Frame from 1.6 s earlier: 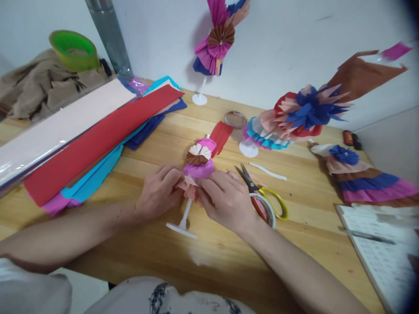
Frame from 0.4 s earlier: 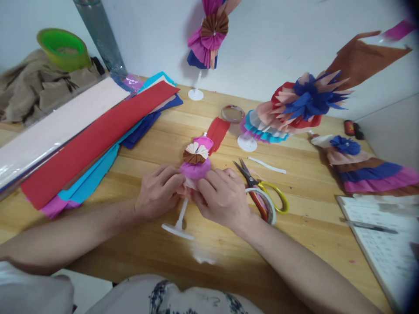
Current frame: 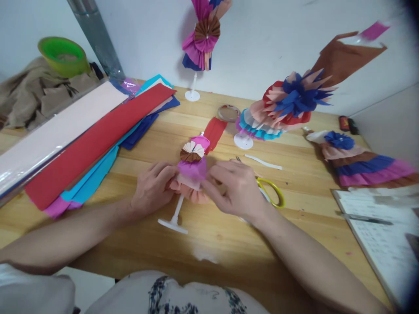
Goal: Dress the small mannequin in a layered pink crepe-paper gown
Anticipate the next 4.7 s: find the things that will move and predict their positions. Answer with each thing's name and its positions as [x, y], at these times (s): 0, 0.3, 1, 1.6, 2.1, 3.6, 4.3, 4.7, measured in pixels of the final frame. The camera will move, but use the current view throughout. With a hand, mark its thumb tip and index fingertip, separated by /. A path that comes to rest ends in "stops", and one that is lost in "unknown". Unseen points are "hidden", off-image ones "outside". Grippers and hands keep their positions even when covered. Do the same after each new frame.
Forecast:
small mannequin in pink crepe-paper gown: [191, 171] [193, 172] [194, 170] [191, 168] [184, 168] [190, 162] stops
left hand: [172, 178]/[178, 178] [170, 177]/[181, 172] [180, 176]/[188, 176] [177, 170]/[185, 171] [164, 171]/[175, 162] [182, 181]/[182, 183] [179, 177]/[185, 177] [181, 176]/[185, 174]
right hand: [202, 178]/[211, 188] [212, 168]/[220, 180] [208, 174]/[210, 182] [211, 174]/[212, 180] [163, 234]/[162, 197] [190, 222]/[188, 222] [198, 180]/[186, 170] [195, 180]/[192, 183]

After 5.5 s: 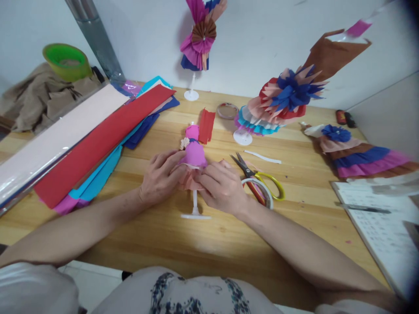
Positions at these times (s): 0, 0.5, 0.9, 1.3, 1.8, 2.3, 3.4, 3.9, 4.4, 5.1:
left hand: [185, 170]/[186, 171] [182, 173]/[187, 173] [186, 178]/[192, 171] [187, 178]/[189, 171] [187, 175]/[188, 172] [183, 177]/[190, 175] [182, 173]/[186, 169] [177, 171]/[185, 169] [178, 171]/[185, 170] [187, 182]/[178, 186]
right hand: [200, 178]/[201, 185] [205, 175]/[201, 178] [204, 174]/[199, 175] [207, 171]/[201, 174] [205, 178]/[196, 177] [200, 177]/[199, 178] [202, 176]/[207, 180] [203, 178]/[204, 182] [204, 179]/[206, 184] [200, 186]/[199, 186]

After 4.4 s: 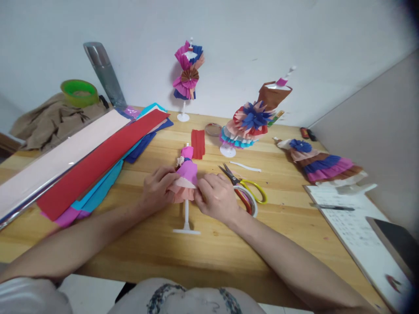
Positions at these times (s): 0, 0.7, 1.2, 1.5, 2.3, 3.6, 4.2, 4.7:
left hand: [174, 180]/[180, 179] [183, 189]/[175, 193] [182, 193]/[175, 195] [184, 195]/[176, 194] [184, 189]/[179, 188] [186, 189]/[180, 186] [187, 194]/[184, 190] [185, 195]/[181, 194]
right hand: [197, 186]/[199, 191] [194, 192]/[193, 193] [196, 193]/[193, 191] [196, 189]/[191, 189] [194, 198]/[191, 199] [201, 189]/[201, 196] [197, 191]/[195, 196] [191, 200]/[188, 190]

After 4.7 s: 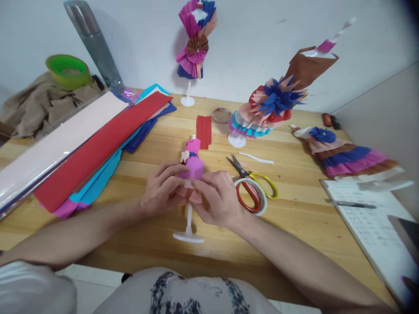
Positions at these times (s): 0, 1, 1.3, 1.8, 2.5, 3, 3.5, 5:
small mannequin in pink crepe-paper gown: [192, 171] [194, 173] [194, 174] [194, 175] [196, 178] stops
left hand: [188, 190]/[183, 189] [186, 188]/[188, 188] [188, 193]/[190, 191] [190, 199]/[187, 202] [189, 199]/[185, 199] [191, 199]/[188, 204] [191, 201]/[190, 206] [189, 197]/[188, 198]
right hand: [194, 195]/[192, 185] [195, 197]/[195, 202] [196, 206]/[193, 204] [202, 193]/[200, 191] [210, 218]/[204, 206] [209, 195]/[203, 200] [211, 188]/[210, 197] [200, 198]/[198, 205]

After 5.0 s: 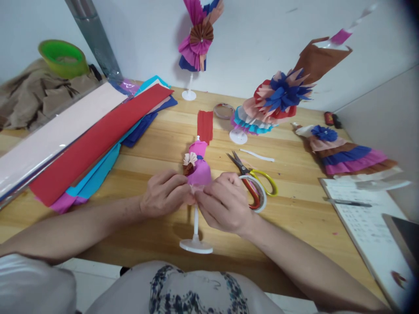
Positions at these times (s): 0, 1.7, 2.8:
small mannequin in pink crepe-paper gown: [198, 174] [190, 167] [181, 161]
left hand: [189, 193]/[189, 193] [156, 160]/[154, 155] [186, 167]/[179, 142]
right hand: [200, 193]/[198, 201] [184, 206]/[188, 208] [214, 174]/[213, 187]

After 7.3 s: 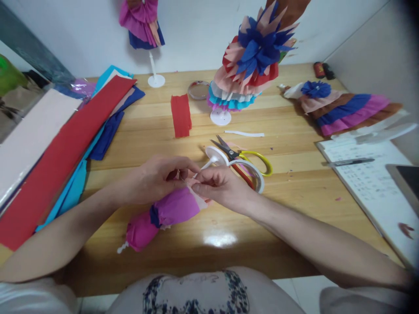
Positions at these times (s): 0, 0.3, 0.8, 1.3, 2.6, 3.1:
small mannequin in pink crepe-paper gown: [174, 207] [174, 207] [174, 206] [174, 206] [175, 205] [174, 197]
left hand: [187, 180]/[199, 177] [185, 181]/[200, 176] [191, 181]/[198, 175] [187, 187]/[201, 169] [191, 178]/[194, 175] [182, 161]/[185, 159]
right hand: [188, 186]/[200, 197] [189, 186]/[198, 195] [187, 197]/[204, 198] [193, 184]/[204, 196] [198, 188]/[208, 197] [210, 172]/[196, 173]

